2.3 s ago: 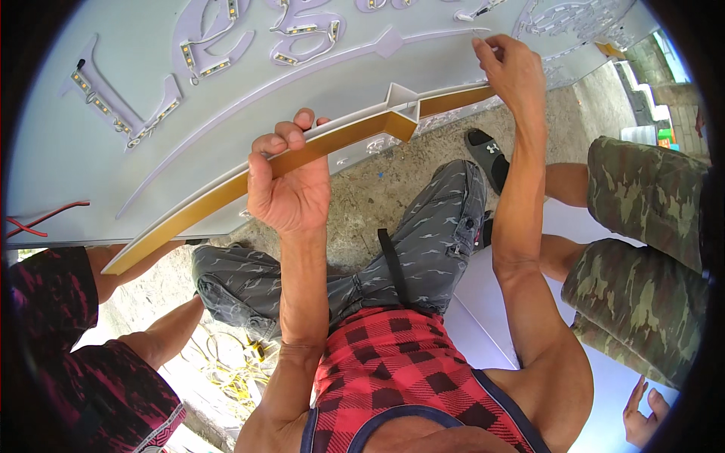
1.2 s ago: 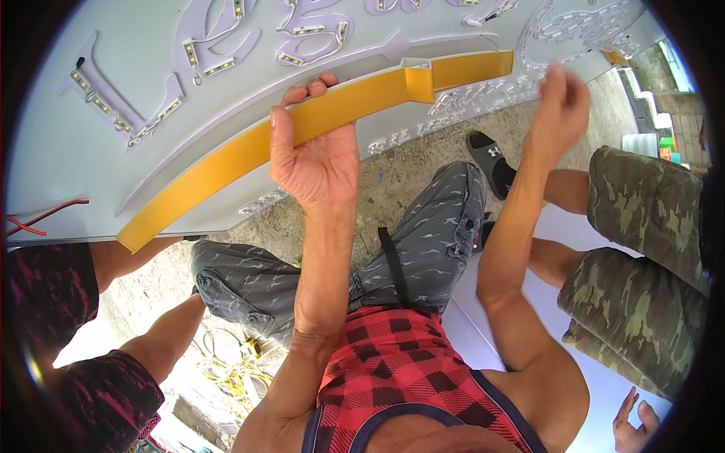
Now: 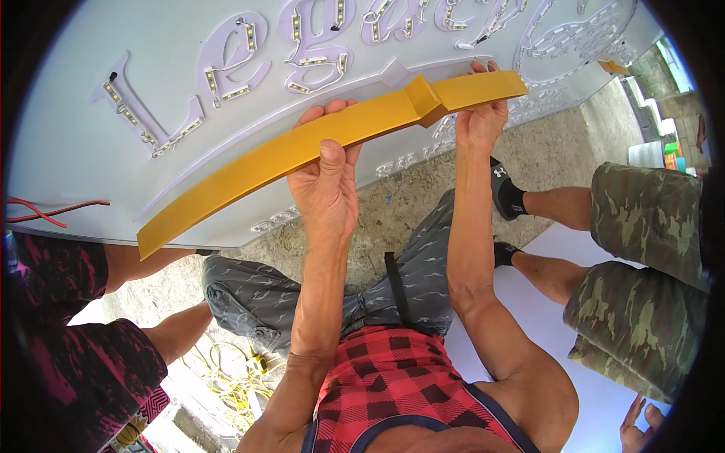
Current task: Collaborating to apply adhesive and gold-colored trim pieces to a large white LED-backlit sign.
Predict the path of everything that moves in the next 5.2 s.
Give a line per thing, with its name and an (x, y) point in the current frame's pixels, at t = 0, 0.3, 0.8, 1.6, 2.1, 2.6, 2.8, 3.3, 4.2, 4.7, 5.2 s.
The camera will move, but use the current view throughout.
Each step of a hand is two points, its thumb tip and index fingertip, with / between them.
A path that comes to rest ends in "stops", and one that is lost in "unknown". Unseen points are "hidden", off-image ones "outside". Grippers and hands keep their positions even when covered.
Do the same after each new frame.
curved gold trim piece: (349, 126) (348, 123) (351, 117) (350, 115) (350, 109) (351, 112) (353, 112) (354, 120) (373, 131) (380, 166) (377, 188)
left hand: (325, 141)/(325, 108) (329, 136)/(329, 105) (332, 131)/(330, 103) (321, 127)/(324, 103) (319, 122)/(322, 100) (318, 127)/(322, 105) (319, 129)/(324, 106) (327, 136)/(321, 114) (347, 151)/(344, 122) (369, 195)/(350, 157) (384, 219)/(362, 192)
right hand: (479, 80)/(488, 67) (480, 67)/(486, 61) (478, 66)/(484, 59) (489, 85)/(486, 58) (520, 88)/(502, 67) (513, 86)/(493, 59) (514, 84)/(496, 58) (511, 105)/(527, 83) (524, 103)/(527, 78) (530, 126)/(534, 110) (532, 141)/(533, 127)

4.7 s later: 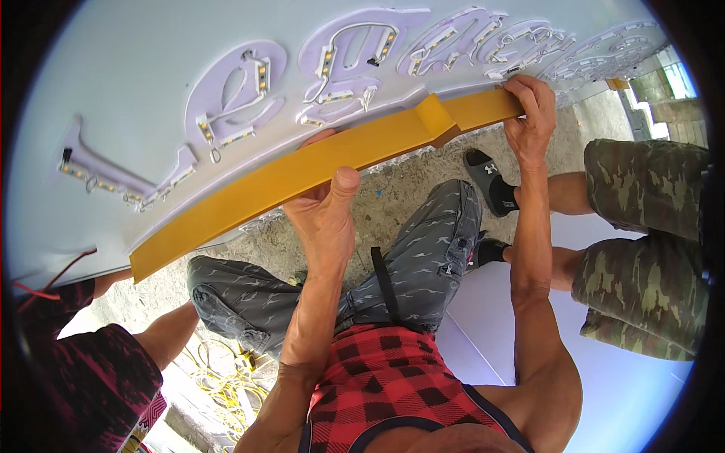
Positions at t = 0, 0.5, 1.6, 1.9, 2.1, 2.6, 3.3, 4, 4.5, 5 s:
curved gold trim piece: (357, 147) (356, 169) (336, 178) (325, 183) (300, 194) (291, 177) (269, 186) (253, 195) (266, 170) (279, 151)
left hand: (343, 168)/(325, 136) (360, 193)/(338, 170) (353, 199)/(334, 169) (351, 195)/(336, 170) (355, 194)/(336, 170) (334, 184)/(323, 158) (106, 269)/(119, 253) (127, 259)/(137, 250) (128, 241)/(140, 233) (128, 230)/(138, 223)
right hand: (510, 103)/(511, 85) (513, 118)/(512, 101) (520, 125)/(527, 110) (517, 175)/(531, 159) (498, 179)/(478, 155) (454, 148)/(421, 118) (454, 146)/(428, 113) (475, 144)/(452, 112) (460, 126)/(437, 102) (441, 114)/(419, 97)

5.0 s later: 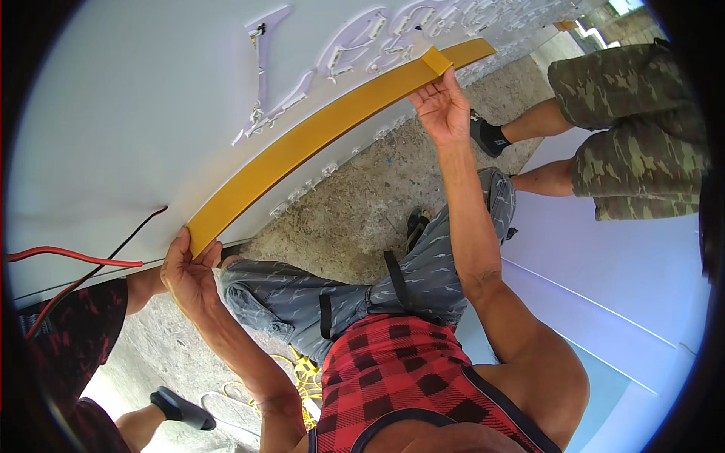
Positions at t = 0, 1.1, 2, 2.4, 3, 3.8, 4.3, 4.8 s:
curved gold trim piece: (346, 112) (313, 127) (320, 118) (339, 110) (351, 131) (356, 126) (362, 123) (369, 130)
left hand: (178, 233)/(187, 226) (189, 234)/(200, 227) (187, 236)/(196, 223) (341, 170)/(327, 139) (354, 156)/(342, 129) (327, 165)/(319, 143) (322, 171)/(315, 148) (338, 182)/(326, 156)
right hand: (454, 70)/(431, 62) (451, 56)/(430, 49) (446, 53)/(428, 47) (440, 53)/(426, 45) (461, 74)/(441, 67) (454, 83)/(429, 75) (472, 73)/(460, 59) (489, 68)/(476, 56)

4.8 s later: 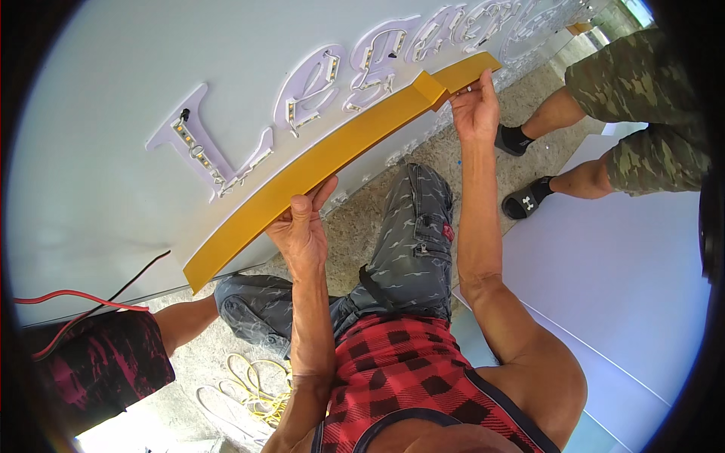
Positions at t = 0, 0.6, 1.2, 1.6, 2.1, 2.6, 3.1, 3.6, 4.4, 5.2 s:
curved gold trim piece: (346, 143) (349, 145) (332, 154) (337, 148) (332, 142) (326, 145) (309, 159) (300, 169) (324, 148) (334, 140)
left hand: (298, 196)/(293, 170) (298, 198)/(291, 171) (303, 190)/(296, 166) (292, 196)/(287, 171) (279, 193)/(273, 165) (283, 190)/(279, 165) (278, 210)/(278, 186) (221, 266)/(146, 304) (204, 268)/(141, 289) (203, 268)/(141, 285)
right hand: (490, 72)/(476, 61) (492, 76)/(476, 64) (458, 103)/(443, 87) (447, 102)/(433, 92) (435, 96)/(421, 87) (438, 94)/(426, 83) (460, 84)/(444, 77) (449, 95)/(426, 88) (436, 96)/(427, 83) (438, 94)/(424, 84)

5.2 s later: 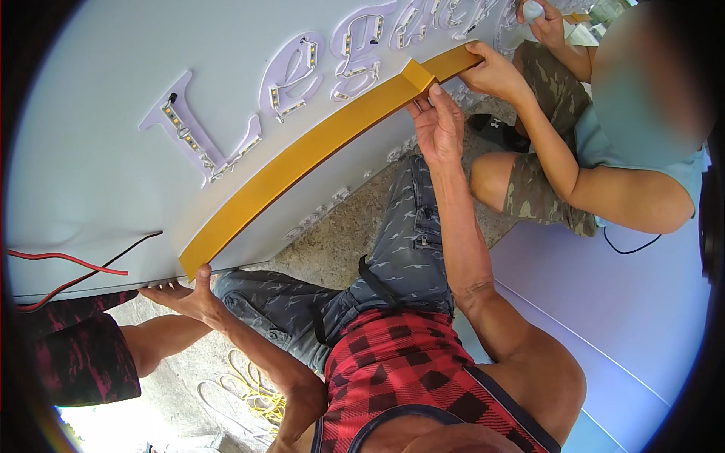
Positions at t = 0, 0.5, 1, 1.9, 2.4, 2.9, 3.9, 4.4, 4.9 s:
curved gold trim piece: (334, 133) (331, 132) (330, 134) (330, 136) (331, 134) (334, 134) (319, 145) (334, 136) (310, 152)
left hand: (203, 262)/(141, 280) (203, 261)/(142, 281) (204, 262)/(141, 282) (204, 263)/(143, 283) (206, 261)/(142, 283) (203, 261)/(143, 283) (213, 262)/(143, 279) (198, 283)/(204, 267) (204, 227)/(221, 214)
right hand: (439, 88)/(426, 78) (438, 85)/(426, 75) (436, 85)/(424, 75) (432, 115)/(430, 107) (429, 132)/(427, 109) (427, 121)/(424, 103) (429, 137)/(426, 108) (434, 137)/(430, 112) (425, 133)/(427, 107)

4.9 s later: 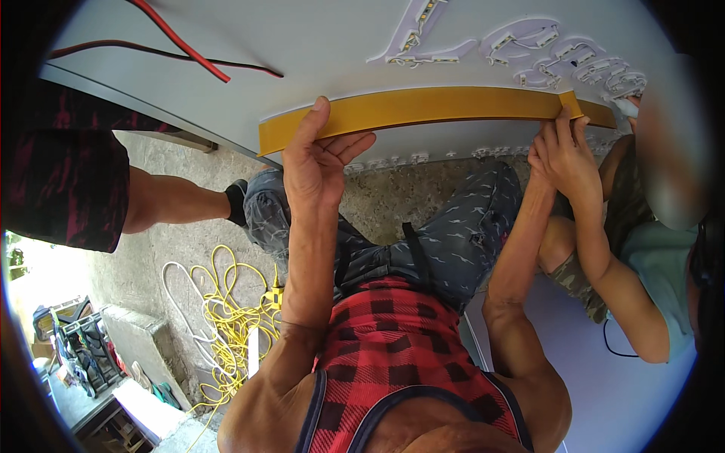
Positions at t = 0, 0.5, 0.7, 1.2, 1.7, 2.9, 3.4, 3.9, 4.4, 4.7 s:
curved gold trim piece: (453, 103) (454, 105) (454, 104) (456, 106) (456, 107) (451, 104) (453, 104) (480, 103) (487, 105) (487, 106)
left hand: (319, 102)/(337, 102) (340, 108)/(345, 101) (339, 108)/(345, 101) (337, 108)/(342, 101) (338, 107)/(343, 101) (338, 134)/(346, 110) (330, 125)/(349, 110) (320, 129)/(334, 107) stops
right hand: (537, 152)/(551, 134) (538, 151)/(549, 133) (537, 152)/(550, 133) (539, 156)/(552, 136) (578, 134)/(574, 118) (579, 128)/(576, 111) (580, 128)/(579, 112) (575, 127)/(577, 112) stops

